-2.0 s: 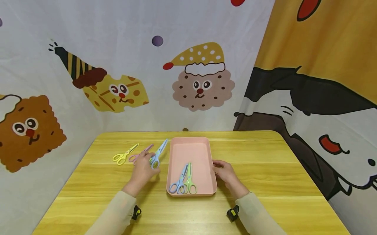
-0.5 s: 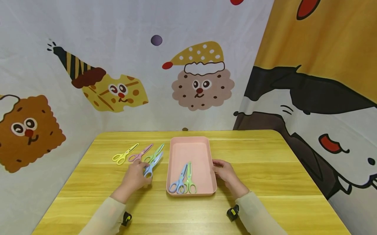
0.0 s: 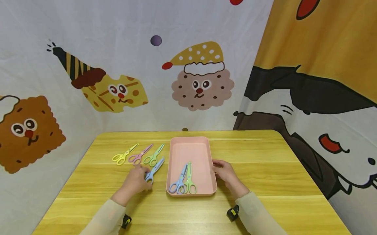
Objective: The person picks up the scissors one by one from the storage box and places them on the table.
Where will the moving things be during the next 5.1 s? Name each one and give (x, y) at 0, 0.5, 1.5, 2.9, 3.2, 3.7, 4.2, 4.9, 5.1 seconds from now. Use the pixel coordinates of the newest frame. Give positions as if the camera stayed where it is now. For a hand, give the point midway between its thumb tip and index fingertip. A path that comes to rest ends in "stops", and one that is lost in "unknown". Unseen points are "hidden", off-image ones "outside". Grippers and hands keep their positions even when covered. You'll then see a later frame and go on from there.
left hand: (151, 181) (149, 185) (149, 185) (151, 171) (156, 165) (168, 165) (178, 169) (187, 176) (189, 178)

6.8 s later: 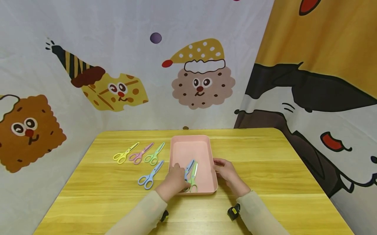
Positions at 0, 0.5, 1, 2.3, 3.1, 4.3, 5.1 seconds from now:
light blue scissors: (187, 173) (187, 173) (188, 172) (190, 169) (187, 160) (179, 155) (174, 155)
left hand: (188, 183) (187, 183) (187, 183) (188, 176) (187, 166) (178, 163) (174, 161)

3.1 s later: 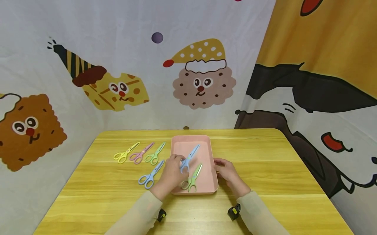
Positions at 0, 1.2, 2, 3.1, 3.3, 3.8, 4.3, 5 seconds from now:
light blue scissors: (188, 160) (180, 154) (175, 154) (158, 154) (156, 155) (149, 157) (140, 161) (134, 165)
left hand: (187, 166) (179, 162) (175, 161) (159, 162) (156, 163) (148, 164) (138, 167) (131, 173)

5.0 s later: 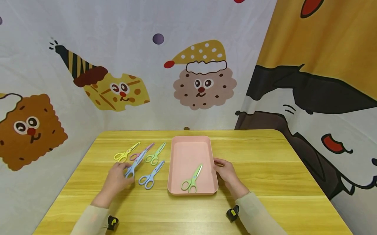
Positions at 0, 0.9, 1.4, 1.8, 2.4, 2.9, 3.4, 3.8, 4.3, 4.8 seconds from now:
light blue scissors: (134, 165) (133, 172) (133, 175) (132, 175) (131, 174) (132, 173) (135, 171) stops
left hand: (131, 173) (127, 182) (126, 184) (126, 184) (126, 184) (126, 184) (128, 180) (131, 168) (136, 163) (145, 160)

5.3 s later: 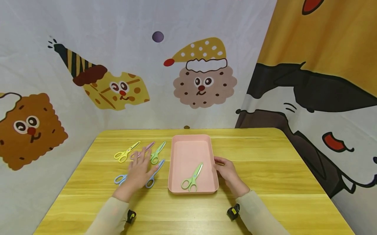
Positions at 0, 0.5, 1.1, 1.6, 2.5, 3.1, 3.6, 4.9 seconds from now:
left hand: (155, 158) (168, 155) (183, 158) (191, 161) (195, 179) (195, 185) (194, 185) (192, 183)

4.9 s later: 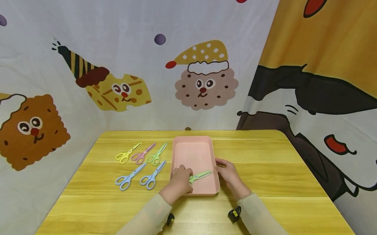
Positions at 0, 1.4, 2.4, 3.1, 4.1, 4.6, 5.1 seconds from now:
light green scissors: (197, 177) (194, 174) (191, 166) (186, 160) (173, 155) (165, 156) (162, 155)
left hand: (193, 185) (192, 183) (189, 175) (185, 168) (173, 162) (166, 162) (161, 162)

